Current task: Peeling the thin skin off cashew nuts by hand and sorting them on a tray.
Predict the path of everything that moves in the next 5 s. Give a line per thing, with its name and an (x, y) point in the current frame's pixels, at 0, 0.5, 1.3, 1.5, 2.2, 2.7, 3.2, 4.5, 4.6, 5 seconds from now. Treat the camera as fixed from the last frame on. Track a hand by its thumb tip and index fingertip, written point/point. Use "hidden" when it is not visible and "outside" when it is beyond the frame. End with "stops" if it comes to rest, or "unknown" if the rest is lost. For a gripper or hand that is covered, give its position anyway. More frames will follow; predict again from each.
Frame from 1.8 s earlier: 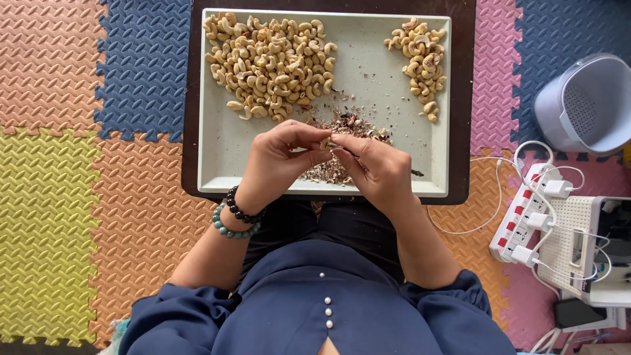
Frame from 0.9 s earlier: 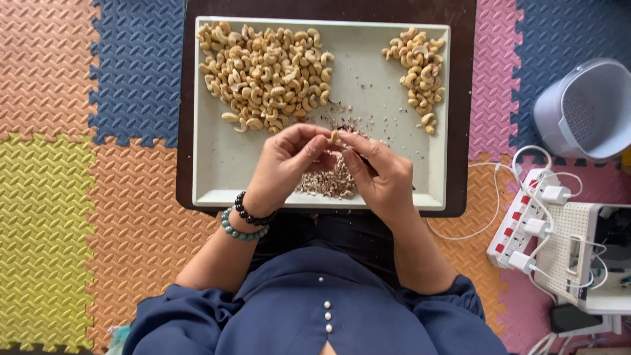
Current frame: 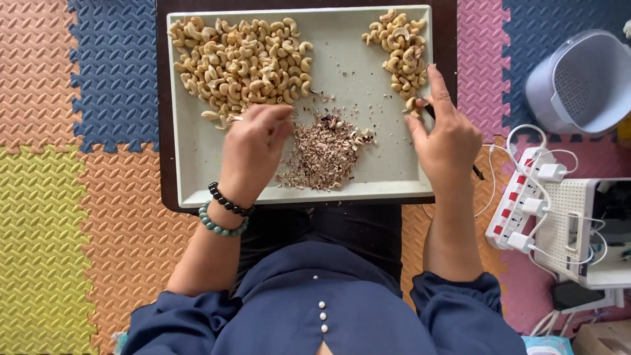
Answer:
small black peeling knife: (449, 138) (368, 154) (355, 169) (355, 170) (359, 171) (352, 166) (354, 165) (355, 160) stops
cashew nut: (415, 115) (347, 125) (314, 143) (311, 145) (314, 146) (313, 145) (314, 141) (314, 134) stops
left hand: (290, 125)/(290, 110) (337, 143)/(340, 122) (320, 155)/(316, 135) (320, 155)/(316, 136) (324, 158)/(317, 141) (319, 153)/(312, 136) (318, 150)/(311, 134) (318, 142)/(312, 134) stops
right hand: (411, 115)/(438, 68) (334, 142)/(347, 115) (324, 158)/(323, 132) (325, 158)/(321, 134) (323, 153)/(320, 134) (321, 152)/(315, 131) (327, 149)/(319, 134) (327, 144)/(325, 130) (324, 145)/(322, 129) (328, 141)/(324, 123)

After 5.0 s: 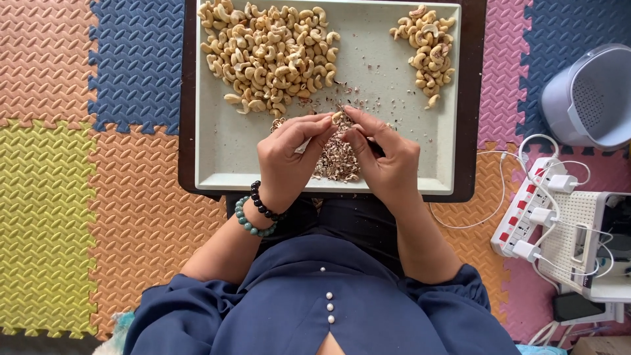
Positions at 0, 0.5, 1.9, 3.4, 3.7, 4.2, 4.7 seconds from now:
small black peeling knife: (377, 150) hidden (380, 142) (367, 153) (372, 149) (388, 159) (385, 159)
cashew nut: (432, 101) (432, 101) (352, 117) (331, 130) stops
left hand: (334, 127)/(330, 125) (326, 118)/(330, 110) (334, 118)/(341, 109) (334, 141)/(330, 123) (336, 132)/(334, 118) (336, 139)/(332, 124) (335, 135)/(331, 123)
right hand: (347, 130)/(344, 110) (361, 119)/(351, 102) (337, 140)/(361, 96) (335, 140)/(334, 126) (344, 131)/(340, 118) stops

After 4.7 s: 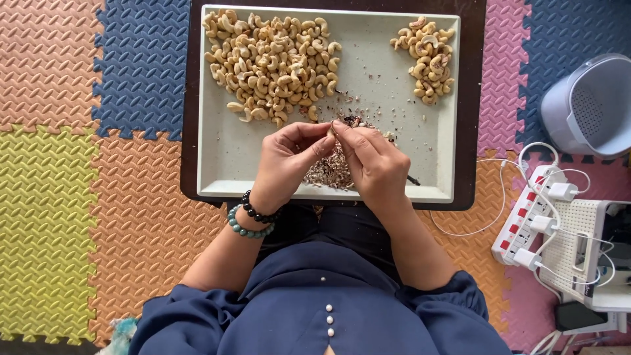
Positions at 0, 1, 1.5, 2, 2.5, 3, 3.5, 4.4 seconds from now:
small black peeling knife: (383, 164) (370, 157) (367, 154) (371, 153) (370, 151) (392, 149) (467, 100) (396, 128)
cashew nut: (331, 133) (329, 129) (327, 131) (334, 123) (334, 124) (344, 136) hidden hidden
cashew nut: hidden hidden hidden hidden hidden hidden (429, 75) (350, 121)
left hand: (333, 140)/(329, 128) (320, 128)/(331, 120) (322, 132)/(329, 122) (323, 123)/(331, 120) (326, 125)/(331, 120) (344, 137)/(344, 131) (339, 107)/(343, 100) (342, 118)/(350, 109)
right hand: (341, 136)/(333, 124) (339, 141)/(337, 126) (339, 136)/(334, 127) (341, 132)/(341, 118) (343, 130)/(339, 121) (355, 120)/(351, 114) (431, 76)/(441, 33) (363, 130)/(377, 93)

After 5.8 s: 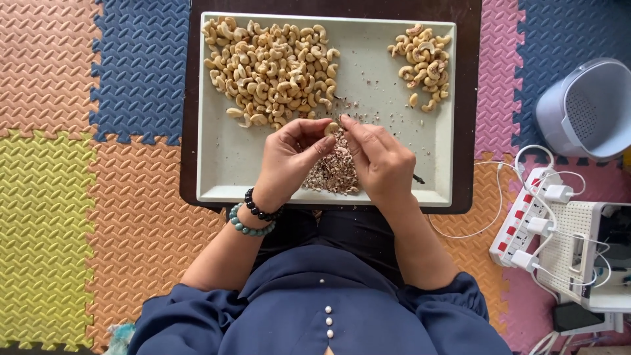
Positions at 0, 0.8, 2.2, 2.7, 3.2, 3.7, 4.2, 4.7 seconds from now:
small black peeling knife: (385, 158) (382, 157) (371, 156) (373, 153) (392, 160) (375, 163) (369, 160) (376, 158)
right hand: (349, 132)/(342, 119) (347, 134)/(340, 120) (341, 139)/(339, 126) (343, 139)/(339, 122) (344, 138)/(335, 125) (342, 139)/(336, 131) (332, 144)/(334, 132) (343, 137)/(335, 126)

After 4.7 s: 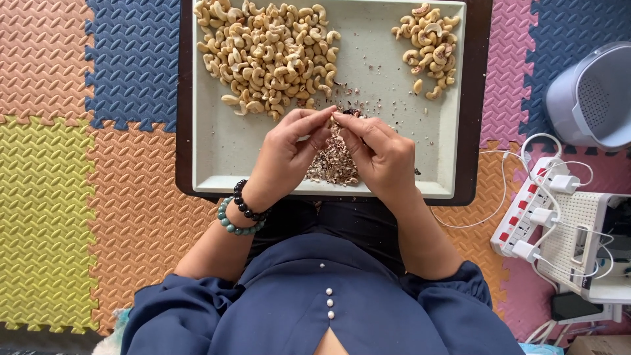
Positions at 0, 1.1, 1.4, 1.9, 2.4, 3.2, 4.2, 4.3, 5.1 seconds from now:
small black peeling knife: (377, 151) (371, 153) (386, 155) (374, 155) (383, 156) (372, 149) (370, 149) (370, 151) (433, 121)
left hand: (326, 128)/(333, 106) (332, 141)/(331, 119) (324, 136)/(327, 122) (327, 135)/(329, 116) (331, 138)/(331, 119) (322, 130)/(330, 116) (334, 139)/(332, 114) (334, 142)/(331, 116) (304, 84)/(300, 91)
right hand: (344, 130)/(336, 119) (333, 141)/(336, 125) (340, 136)/(331, 123) (339, 140)/(337, 124) (341, 135)/(336, 127) (341, 134)/(335, 123) (333, 137)/(337, 126) (334, 140)/(338, 127) (401, 108)/(411, 76)

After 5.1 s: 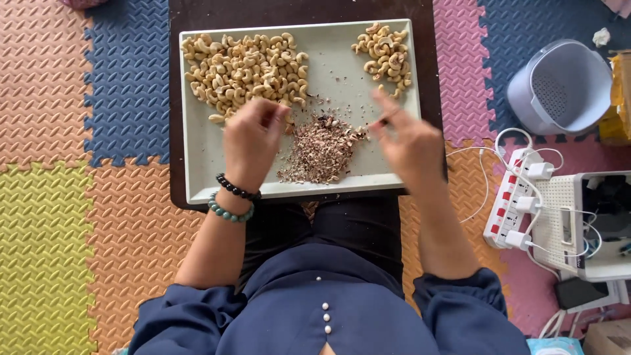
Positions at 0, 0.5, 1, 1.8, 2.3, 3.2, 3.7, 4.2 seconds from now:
small black peeling knife: (399, 131) (436, 108) (367, 130) (439, 116) (419, 116) (342, 156) (350, 164) (341, 156)
cashew nut: (381, 90) (387, 88) (337, 119) hidden hidden hidden hidden hidden
cashew nut: (397, 94) (397, 94) (397, 94) (394, 98) (373, 101) (303, 129) stops
left hand: (283, 107)/(280, 113) (305, 129)/(304, 113) (337, 141)/(343, 122) (307, 127)/(304, 108) (321, 134)/(323, 119) (305, 140)/(308, 120) (308, 148)/(310, 132) (310, 146)/(312, 131)
right hand: (371, 122)/(376, 94) (384, 94)/(391, 51) (342, 132)/(346, 82) (404, 101)/(398, 71) (379, 104)/(383, 66) (315, 146)/(313, 127) (316, 147)/(310, 135) (317, 141)/(311, 131)

